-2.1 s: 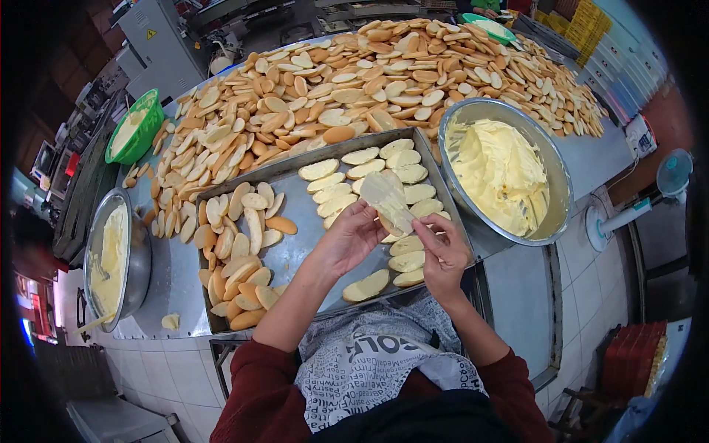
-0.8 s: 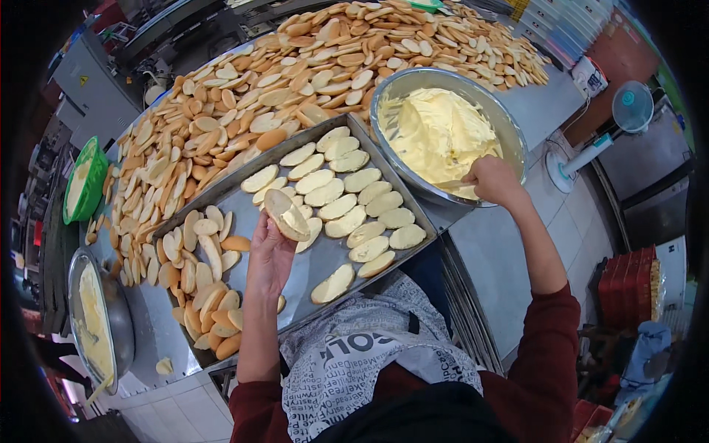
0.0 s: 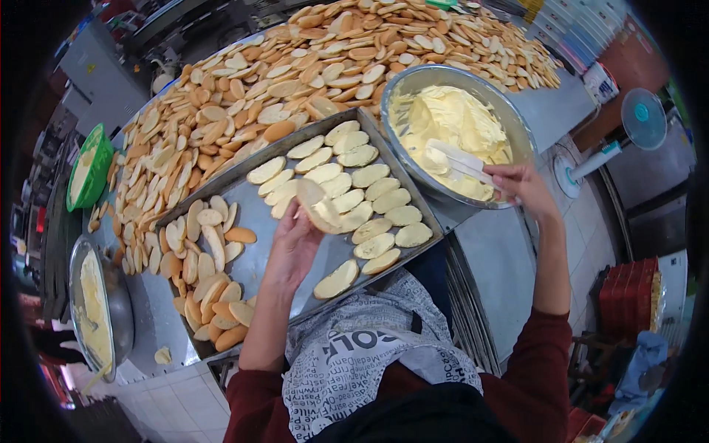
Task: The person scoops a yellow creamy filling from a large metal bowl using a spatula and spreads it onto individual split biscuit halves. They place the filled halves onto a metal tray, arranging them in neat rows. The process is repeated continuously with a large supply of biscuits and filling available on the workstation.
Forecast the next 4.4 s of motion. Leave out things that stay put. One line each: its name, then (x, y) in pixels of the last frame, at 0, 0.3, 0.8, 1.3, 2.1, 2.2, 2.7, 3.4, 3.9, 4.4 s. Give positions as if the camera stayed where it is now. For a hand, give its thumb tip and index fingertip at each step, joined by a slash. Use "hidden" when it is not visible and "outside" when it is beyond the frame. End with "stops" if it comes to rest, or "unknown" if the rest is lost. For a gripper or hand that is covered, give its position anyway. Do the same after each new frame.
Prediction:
translucent plastic spatula: (465, 164) (390, 200) (398, 207) (389, 228) (398, 202) (405, 200) (412, 205) (399, 202) (453, 203) (463, 194)
oval biscuit half with cream: (318, 206) (350, 201) (329, 194) (332, 200) (311, 226) (302, 237) (331, 261) stops
wide oval biscuit half: hidden hidden hidden hidden hidden hidden hidden hidden (217, 266) (251, 245)
left hand: (309, 210)/(312, 188) (338, 205)/(345, 186) (319, 195)/(325, 178) (321, 200)/(326, 182) (300, 225)/(306, 208) (294, 238)/(295, 223) (324, 272)/(311, 254) (233, 291)/(227, 285) (219, 261)/(210, 256) (237, 228)/(248, 220)
right hand: (492, 181)/(482, 172) (431, 224)/(418, 205) (450, 242)/(427, 217) (441, 249)/(416, 237) (423, 224)/(418, 204) (430, 232)/(426, 212) (431, 241)/(429, 221) (418, 241)/(413, 225) (459, 240)/(456, 223) (465, 230)/(463, 214)

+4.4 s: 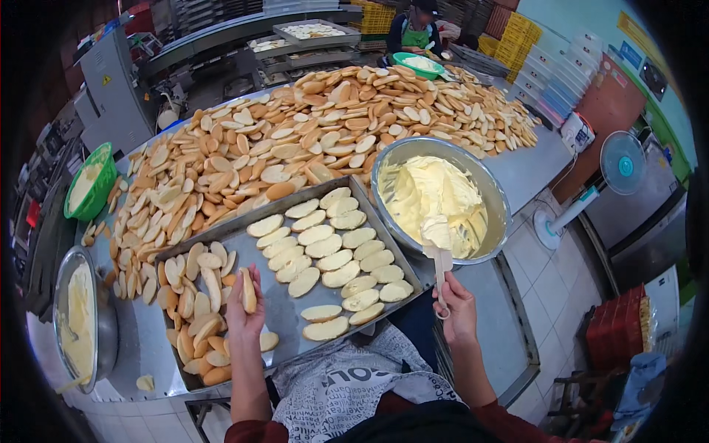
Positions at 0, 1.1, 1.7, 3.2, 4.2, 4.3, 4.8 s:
translucent plastic spatula: (441, 253) (447, 236) (434, 234) (417, 228) (418, 230) (418, 231) (408, 229)
wide oval biscuit half: (248, 291) (228, 160) (249, 185) (363, 217) (363, 220) (362, 220) (350, 223)
left hand: (237, 274)/(247, 268) (232, 167)/(217, 153) (238, 184)/(243, 182) (345, 216)/(361, 213) (346, 219)/(357, 212) (346, 219)/(356, 212) (333, 222)/(345, 215)
right hand: (443, 283)/(441, 270) (451, 267)/(449, 255) (440, 267)/(435, 253) (424, 261)/(418, 247) (422, 261)/(416, 249) (423, 261)/(416, 249) (412, 261)/(407, 247)

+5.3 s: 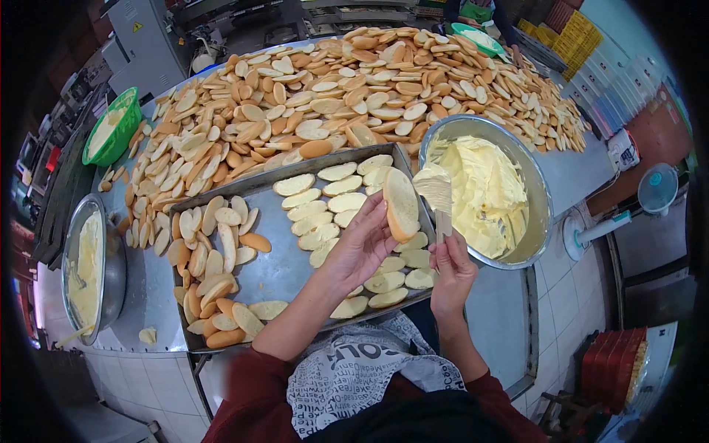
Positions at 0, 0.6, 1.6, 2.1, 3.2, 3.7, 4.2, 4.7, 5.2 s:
translucent plastic spatula: (439, 208) (419, 213) (428, 241) (429, 196) (447, 236) (438, 239) (440, 242) (437, 244) (432, 245)
wide oval biscuit half: (401, 205) (396, 203) (367, 194) (396, 225) (333, 267) (340, 269) stops
left hand: (381, 203)/(393, 190) (377, 200)/(389, 188) (355, 195)/(356, 176) (381, 223)/(389, 198) (329, 253)/(334, 256) (336, 252)/(334, 253) (319, 272)/(309, 266) (327, 291)/(320, 283) (318, 287)/(315, 280)
right hand: (437, 247)/(442, 229) (440, 256)/(434, 233) (473, 283)/(457, 258) (461, 234)/(449, 214) (464, 274)/(465, 255) (457, 276)/(458, 258) (458, 277)/(459, 260) (456, 280)/(457, 262) (453, 280)/(453, 264)

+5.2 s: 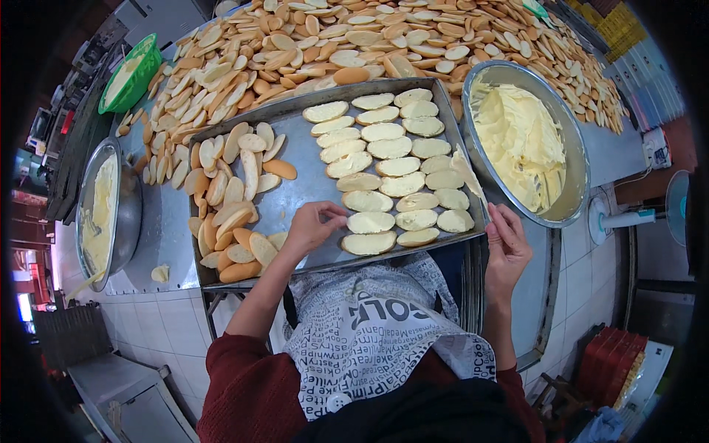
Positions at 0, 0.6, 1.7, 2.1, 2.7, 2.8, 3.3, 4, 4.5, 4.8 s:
translucent plastic spatula: (472, 183) (470, 182) (472, 183) (465, 174) (457, 160) (454, 159) (439, 154) (422, 142) (419, 145) (416, 147)
small golden-brown biscuit half: (280, 168) (280, 168) (280, 168) (280, 168) (280, 168) (282, 165) (275, 148) (248, 85) hidden hidden
small pale biscuit half: hidden hidden hidden hidden hidden hidden hidden (260, 156) (260, 156) (277, 133)
left hand: (343, 220)/(341, 213) (343, 205)/(341, 193) (324, 202)/(316, 184) (217, 197)/(209, 185) (282, 175)/(275, 138) (280, 177)/(275, 140) (279, 157)/(277, 139) (258, 97)/(250, 77) (279, 156)/(272, 133) (277, 141)/(273, 125)
right hand: (490, 225)/(493, 206) (488, 226)/(491, 207) (489, 225)/(492, 206) (479, 217)/(482, 198) (468, 205)/(471, 185) (466, 203)/(469, 184) (452, 199)/(455, 179) (436, 182)/(436, 164) stops

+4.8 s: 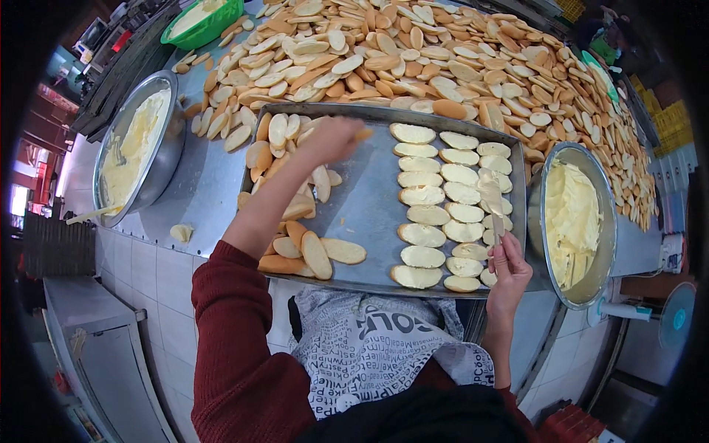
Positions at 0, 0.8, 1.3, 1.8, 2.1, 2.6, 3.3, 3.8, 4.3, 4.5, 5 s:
translucent plastic spatula: (493, 205) (492, 206) (491, 207) (491, 207) (490, 207) (490, 208) (497, 214) (512, 219) (577, 229) (579, 226) (596, 240)
long narrow biscuit half: (321, 183) (325, 123) (335, 94) (336, 94) (353, 81) stops
plain oval biscuit half: (343, 250) (343, 250) (343, 250) (343, 250) (343, 250) (343, 250) (322, 206) (325, 227) stops
left hand: (354, 142)/(355, 124) (323, 130)/(321, 114) (328, 184)/(329, 161) (335, 126)/(335, 104) (339, 118)/(343, 100) (340, 116)/(334, 98) (311, 219)/(310, 202) (289, 145)/(278, 140) (329, 130)/(327, 123) (353, 140)/(354, 127) (317, 136)/(315, 128)

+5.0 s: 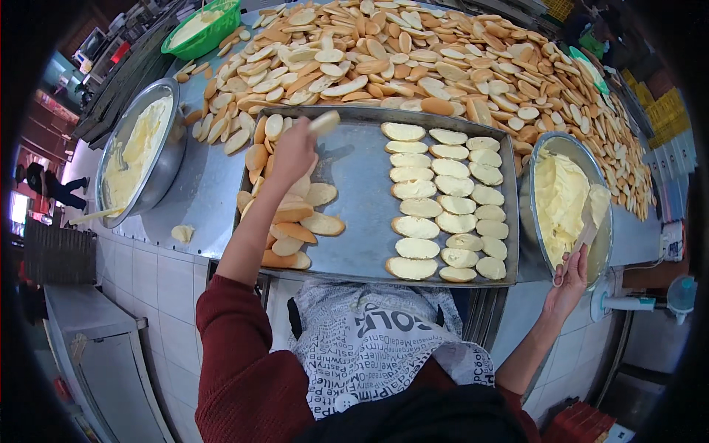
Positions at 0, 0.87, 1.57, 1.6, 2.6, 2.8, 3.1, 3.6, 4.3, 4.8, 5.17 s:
translucent plastic spatula: (590, 221) (551, 236) (556, 247) (556, 247) (479, 185) (462, 182) (439, 180) (455, 194) (438, 173) (471, 175) (482, 189)
long oval biscuit half: hidden (285, 124) (327, 138) (329, 139) (419, 169) (421, 174) (421, 177) (393, 159) (414, 202) (382, 170) (351, 141)
left hand: (311, 138)/(308, 131) (278, 120)/(286, 117) (322, 138)/(321, 130) (323, 139)/(323, 130) (399, 162)/(411, 153) (401, 166)/(416, 157) (401, 167)/(420, 159) (373, 155)/(390, 142) (399, 181)/(415, 163) (371, 171)/(373, 148) (353, 147)/(340, 131)
right hand: (578, 253)/(582, 242) (562, 244)/(558, 234) (568, 256)/(566, 244) (569, 257)/(565, 246) (488, 226)/(487, 209) (470, 221)/(475, 202) (458, 220)/(454, 198) (489, 249)/(483, 215) (483, 218)/(469, 194) (489, 220)/(489, 196) (494, 233)/(499, 213)

